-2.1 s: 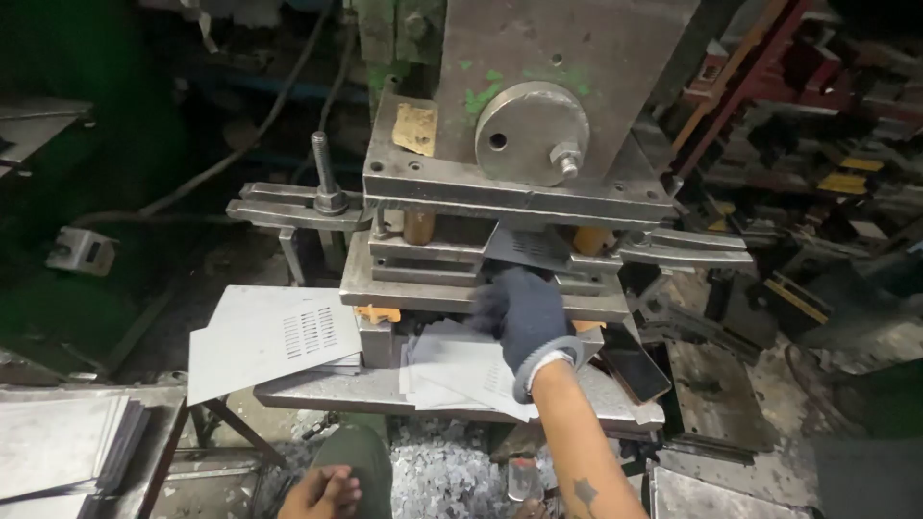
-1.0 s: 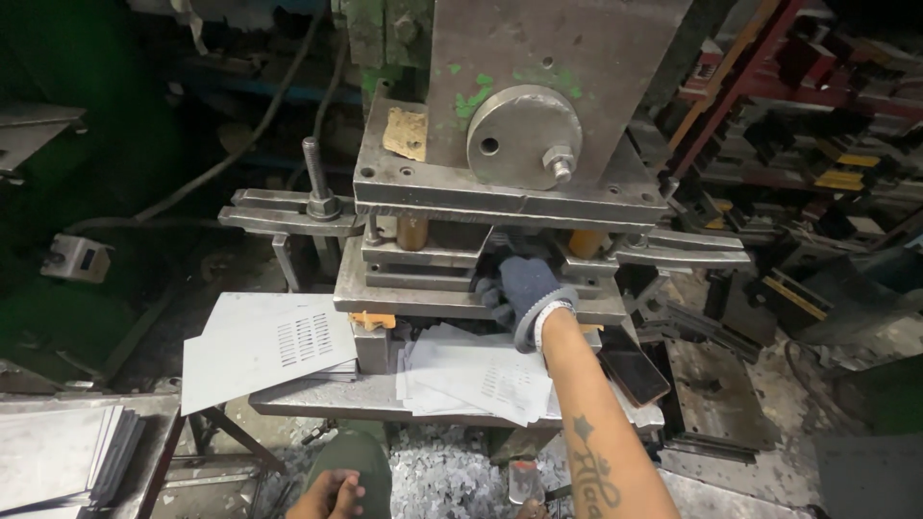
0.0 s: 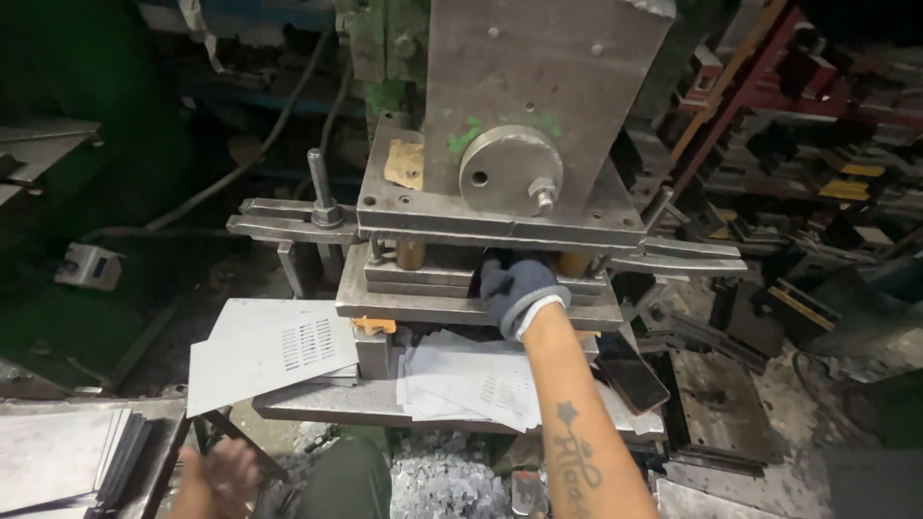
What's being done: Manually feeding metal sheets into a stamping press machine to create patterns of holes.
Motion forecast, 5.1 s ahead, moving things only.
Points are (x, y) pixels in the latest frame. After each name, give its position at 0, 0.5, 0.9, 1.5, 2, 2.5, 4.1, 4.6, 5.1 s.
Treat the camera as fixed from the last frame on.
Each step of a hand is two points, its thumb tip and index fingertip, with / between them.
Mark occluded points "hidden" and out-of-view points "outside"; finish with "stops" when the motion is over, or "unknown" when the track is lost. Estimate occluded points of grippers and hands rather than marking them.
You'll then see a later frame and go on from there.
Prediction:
slotted metal sheet: (493, 311) (482, 384) (458, 383) stops
slotted metal sheet: (273, 359) (273, 359) (226, 381) (178, 390) (469, 318) (502, 244) (508, 248) (501, 258) (487, 319)
left hand: (181, 449)/(232, 446) (175, 404)/(189, 411) (121, 438)/(137, 439) (88, 446)/(108, 438) (365, 339)/(390, 339) (377, 367)/(397, 367) unknown
right hand: (511, 264)/(509, 251) (515, 406)/(501, 398) (500, 402)/(483, 434) (508, 441)/(495, 465) (455, 390)/(454, 374) (496, 261)/(478, 270) (502, 274)/(500, 290) (505, 258)/(492, 255) (527, 345)/(496, 341)

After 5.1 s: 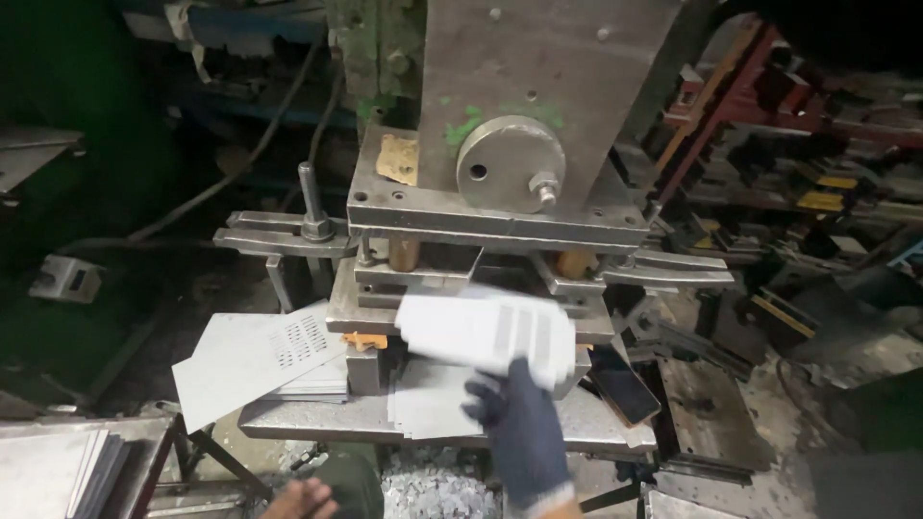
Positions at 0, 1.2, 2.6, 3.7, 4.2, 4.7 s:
slotted metal sheet: (486, 332) (453, 398) (453, 398) (453, 398) hidden hidden
slotted metal sheet: (260, 365) (487, 297) (506, 262) (487, 294) (485, 377) (469, 391)
slotted metal sheet: hidden (269, 346) (269, 346) (269, 346) (238, 345) (341, 338)
left hand: (284, 489)/(303, 479) (415, 314)/(432, 324) (211, 351)/(186, 362) (212, 351)/(188, 367) (148, 365)/(155, 370) (236, 356)/(256, 362)
right hand: (526, 358)/(494, 353) (483, 334)/(475, 327) (491, 289)/(496, 299) (520, 303)/(491, 332) (512, 405)/(497, 402) (484, 421)/(472, 454)

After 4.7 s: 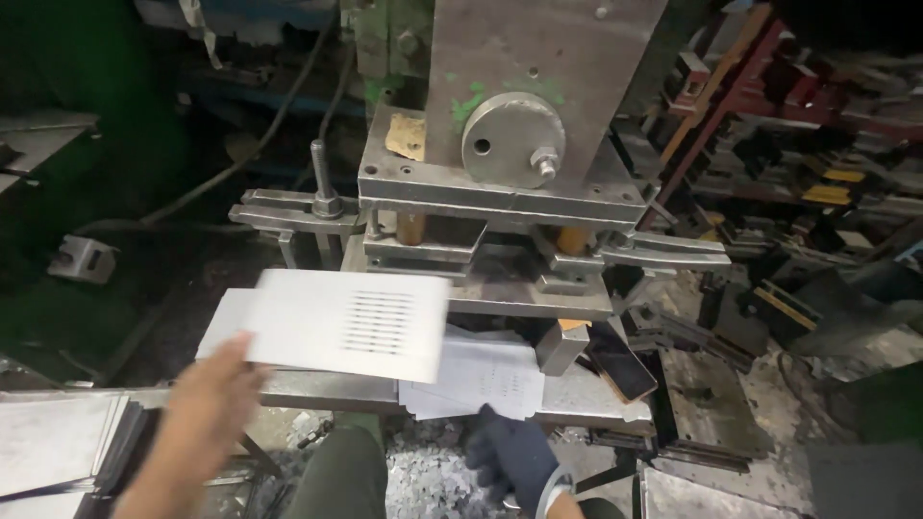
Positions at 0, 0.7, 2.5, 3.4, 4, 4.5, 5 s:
slotted metal sheet: (348, 323) (510, 244) (505, 245) (460, 368) stops
slotted metal sheet: (231, 324) (231, 324) (231, 324) (240, 323) (499, 249) (507, 240) (508, 242)
left hand: (245, 338)/(264, 345) (351, 312)/(368, 309) (257, 331)/(202, 340) (145, 337)/(167, 338) (414, 282)/(428, 282) (265, 301)/(259, 296) (242, 328)/(227, 346)
right hand: (487, 407)/(475, 439) (491, 269)/(482, 291) (511, 262)/(505, 248) (506, 393)/(484, 436) (499, 278)/(491, 286) (514, 259)/(511, 271) (511, 268)/(498, 279)

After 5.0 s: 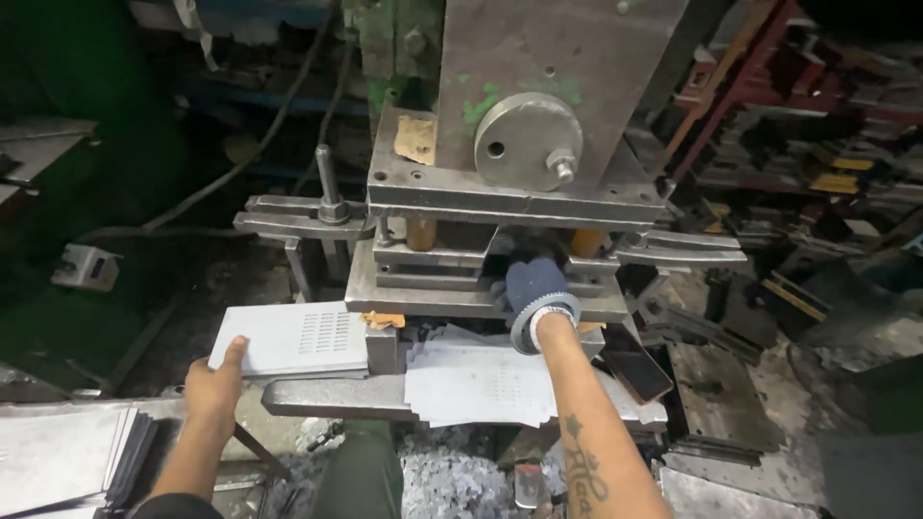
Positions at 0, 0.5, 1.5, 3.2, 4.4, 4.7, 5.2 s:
slotted metal sheet: (512, 245) (509, 245) (498, 328) (486, 383) stops
slotted metal sheet: (291, 337) (291, 337) (291, 337) (436, 328) (530, 230) (527, 228) (521, 231)
left hand: (242, 341)/(228, 359) (239, 341)/(222, 358) (240, 347)/(231, 369) (329, 345)/(354, 346) (272, 337)/(208, 347) (266, 334)/(208, 343) (245, 329)/(191, 341)
right hand: (514, 269)/(502, 282) (512, 266)/(503, 279) (512, 363)/(496, 364) (494, 481)/(487, 470) (519, 260)/(510, 284) (520, 264)/(511, 288) (521, 255)/(506, 266)

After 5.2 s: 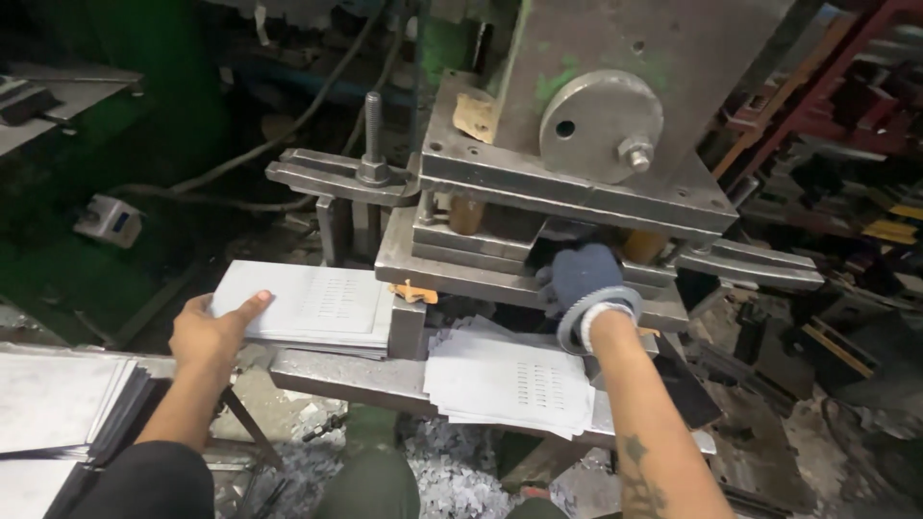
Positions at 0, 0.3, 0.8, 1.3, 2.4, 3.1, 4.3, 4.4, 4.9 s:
slotted metal sheet: (562, 236) (564, 227) (527, 366) (501, 373) (501, 373) (501, 373) hidden hidden hidden
slotted metal sheet: (298, 303) (298, 303) (298, 303) (250, 287) (555, 221) (556, 227) (522, 378) stops
left hand: (268, 298)/(212, 302) (268, 301)/(207, 304) (252, 299)/(218, 299) (132, 295)/(153, 296) (260, 283)/(224, 272) (254, 304)/(226, 312) (235, 314)/(231, 316) (225, 314)/(231, 319) (229, 325)/(235, 336)
right hand: (560, 260)/(543, 270) (566, 228)/(565, 226) (545, 405)/(522, 409) (544, 403)/(520, 432) (556, 259)/(560, 265) (557, 256)/(555, 274) (550, 402)/(529, 406) (548, 396)/(518, 417) (512, 451)/(494, 470)

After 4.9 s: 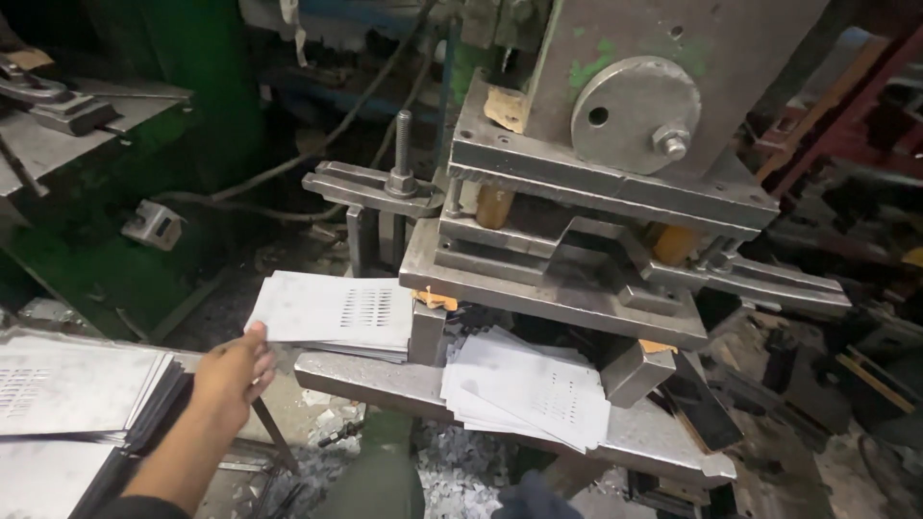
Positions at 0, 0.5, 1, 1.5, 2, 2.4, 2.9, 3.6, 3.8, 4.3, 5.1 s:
slotted metal sheet: (332, 308) (355, 294) (576, 264) (585, 241) (589, 242) (588, 239) (587, 240) (528, 397) (518, 392) stops
slotted metal sheet: hidden (331, 309) (331, 309) (331, 309) (331, 309) (331, 309) (331, 309) (331, 309) (294, 332) (547, 313) (573, 240)
left hand: (260, 329)/(264, 339) (267, 354)/(283, 351) (478, 272)/(496, 282) (311, 287)/(311, 282) (267, 316)/(261, 321) (261, 316)/(238, 329) (267, 316)/(253, 328) (262, 321)/(253, 327) (208, 356)/(219, 361) (436, 317)/(452, 321) (289, 302)/(274, 292)
right hand: (531, 466)/(513, 485) (510, 508)/(518, 485) (567, 280)/(547, 292) (580, 263)/(560, 272) (574, 271)/(559, 284) (575, 270)/(560, 282) (592, 258)/(594, 243) (561, 418)/(542, 417) (561, 419)/(534, 453) (527, 388)/(511, 388) (578, 276)/(581, 280)

